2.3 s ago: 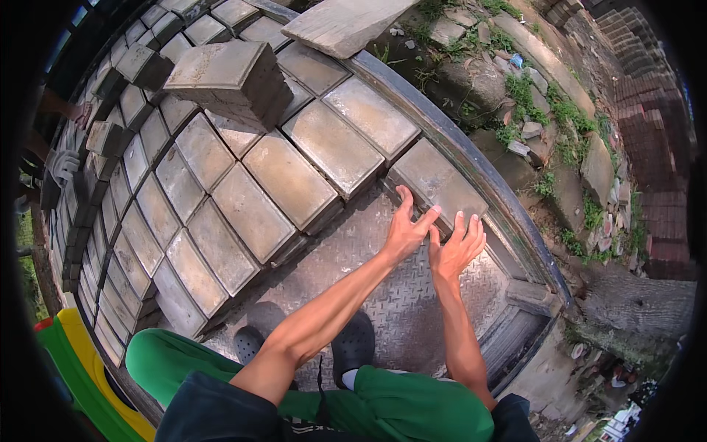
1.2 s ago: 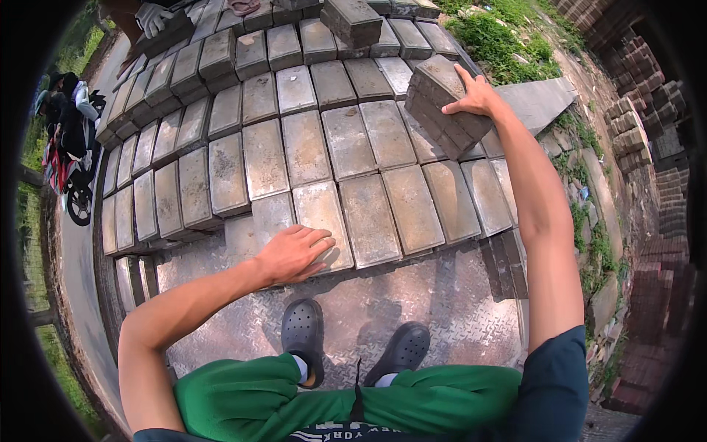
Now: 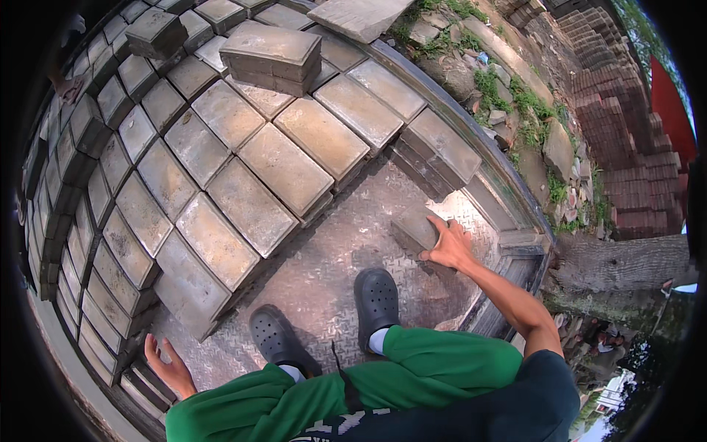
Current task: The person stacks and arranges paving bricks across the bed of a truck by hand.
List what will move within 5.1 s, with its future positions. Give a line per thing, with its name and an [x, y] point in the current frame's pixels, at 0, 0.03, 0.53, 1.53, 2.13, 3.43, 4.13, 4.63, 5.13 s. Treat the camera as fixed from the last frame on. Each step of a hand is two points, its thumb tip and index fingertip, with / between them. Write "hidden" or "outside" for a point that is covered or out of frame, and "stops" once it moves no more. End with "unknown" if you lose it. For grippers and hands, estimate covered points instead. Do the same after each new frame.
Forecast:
grey paving brick: [420, 232] [417, 227] [400, 188] [396, 187] [394, 179] [383, 187] stops
grey paving brick: [272, 49] [272, 49] [272, 49] [272, 49] [272, 49] [263, 56] [421, 216] [403, 173] [400, 170]
left hand: [163, 343]/[149, 335] [161, 342]/[147, 334] [183, 315]/[164, 304] [200, 300]/[179, 295] [198, 301]/[179, 297] [229, 310]/[192, 298] [222, 306]/[186, 294] stops
right hand: [423, 259]/[431, 217] [421, 256]/[430, 215] [416, 222]/[430, 213] [379, 203]/[365, 181] [387, 203]/[391, 174] [270, 78]/[268, 31] [421, 250]/[428, 196] [398, 206]/[411, 173] [394, 199]/[404, 175]

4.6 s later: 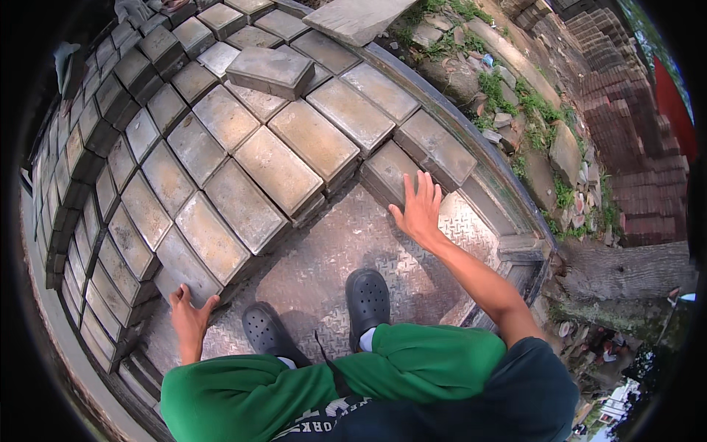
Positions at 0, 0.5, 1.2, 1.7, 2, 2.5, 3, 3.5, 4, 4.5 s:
grey paving brick: [398, 175] [394, 171] [393, 191] stops
grey paving brick: [271, 71] [271, 71] [266, 70] [272, 84] [319, 139] [414, 173] [420, 178] [411, 170] stops
right hand: [394, 208]/[406, 175] [388, 201]/[398, 177] [271, 92]/[271, 47] [279, 108]/[280, 64] [337, 172]/[329, 120] [412, 202]/[422, 162] [432, 209]/[468, 195] [411, 208]/[461, 189] [462, 176]/[467, 182] [439, 209]/[468, 179]

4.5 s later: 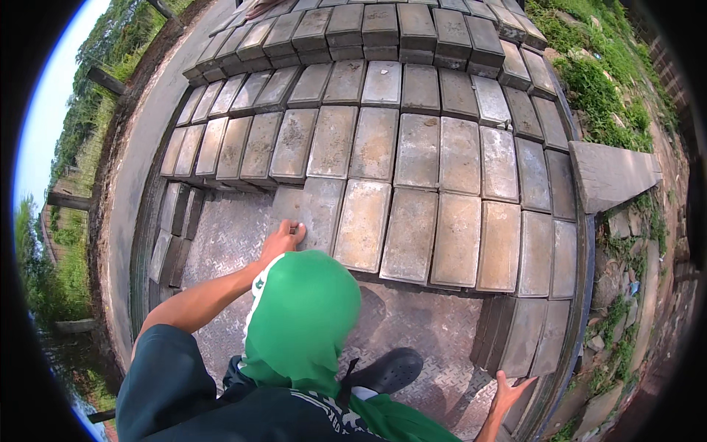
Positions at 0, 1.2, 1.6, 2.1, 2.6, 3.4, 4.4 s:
left hand: [299, 247]/[303, 227] [327, 269]/[313, 231] [333, 259]/[345, 279] [184, 395]/[199, 420] outside unknown
right hand: [501, 372]/[536, 373] [497, 373]/[530, 379] [337, 265]/[341, 276] [434, 423]/[441, 421] outside unknown

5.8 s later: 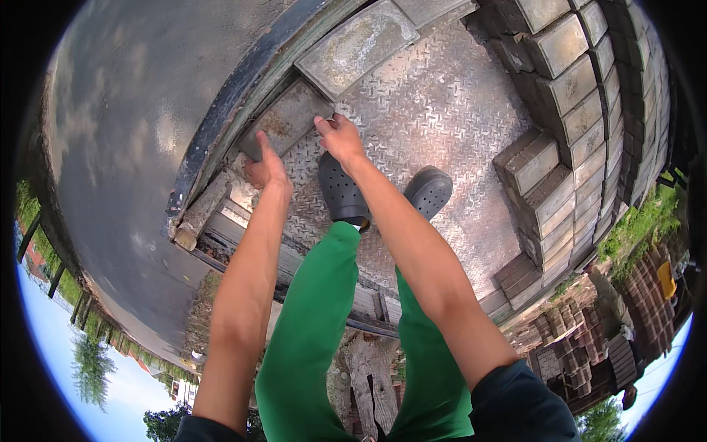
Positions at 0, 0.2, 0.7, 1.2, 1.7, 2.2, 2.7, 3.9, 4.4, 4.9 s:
dark stained paving brick: [286, 120] [271, 124] [275, 123] [276, 119] [275, 121] [272, 123] [267, 122] stops
left hand: [262, 133]/[249, 163] [261, 125]/[236, 153] [269, 129]/[248, 142] [301, 132]/[244, 126] [313, 120]/[288, 101] [309, 121]/[296, 120] [277, 142]/[231, 157] [178, 285]/[171, 295] [123, 323]/[122, 321] [85, 307]/[111, 327]
right hand: [319, 117]/[329, 118] [306, 113]/[309, 125] [314, 116]/[317, 131] [317, 103]/[319, 104] [323, 102]/[323, 104] [316, 111]/[315, 103] [300, 133]/[306, 101] [394, 295]/[386, 273] [425, 367]/[416, 358] [325, 373]/[323, 365]

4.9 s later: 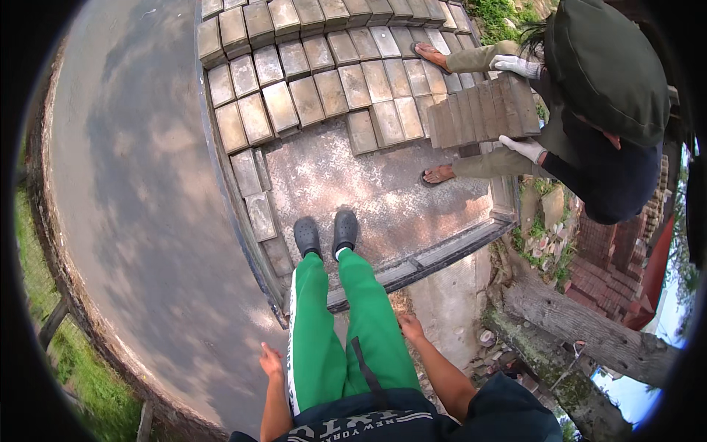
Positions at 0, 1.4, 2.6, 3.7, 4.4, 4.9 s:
tan paving brick: hidden hidden hidden [425, 129] [412, 133] [409, 134]
left hand: [261, 343]/[278, 354] [237, 286]/[249, 297] [241, 317]/[249, 316] [360, 155]/[352, 158] [430, 111]/[405, 100] [424, 111]/[402, 103]
right hand: [398, 317]/[399, 316] [413, 284]/[409, 288] [404, 296]/[404, 292] [438, 148]/[438, 163] [439, 144]/[423, 161] [434, 144]/[422, 163]

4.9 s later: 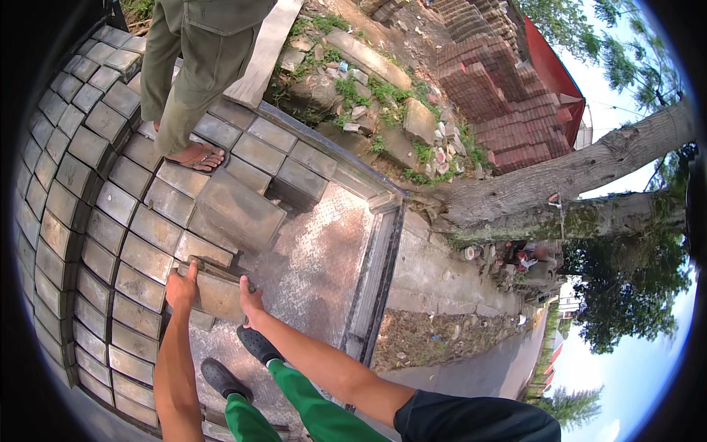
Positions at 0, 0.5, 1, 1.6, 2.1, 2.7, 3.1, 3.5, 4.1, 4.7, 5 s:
tan paving brick: [217, 294] [219, 295] [217, 294] [255, 382] [248, 384] [203, 312] [192, 306] [194, 305] [199, 311] stops
tan paving brick with dirt specks: hidden hidden hidden [218, 287] [218, 287] [218, 287] [218, 287] [218, 287] [218, 287] [216, 272] [214, 270]
left hand: [199, 262]/[180, 270] [198, 262]/[180, 271] [196, 265]/[177, 273] [225, 375]/[218, 388] [223, 385]/[221, 390] [200, 311]/[188, 318] [191, 295]/[180, 303] [188, 291]/[177, 302] [165, 257]/[162, 249] [195, 239]/[174, 248] [197, 244]/[175, 257]
right hand: [245, 274]/[260, 288] [245, 276]/[257, 287] [243, 277]/[257, 290] [263, 353]/[272, 354] [255, 353]/[260, 360] [234, 308]/[235, 312] [216, 305]/[211, 302] [213, 316]/[227, 304] [291, 234]/[295, 229] [235, 277]/[252, 266] [229, 273]/[243, 267]

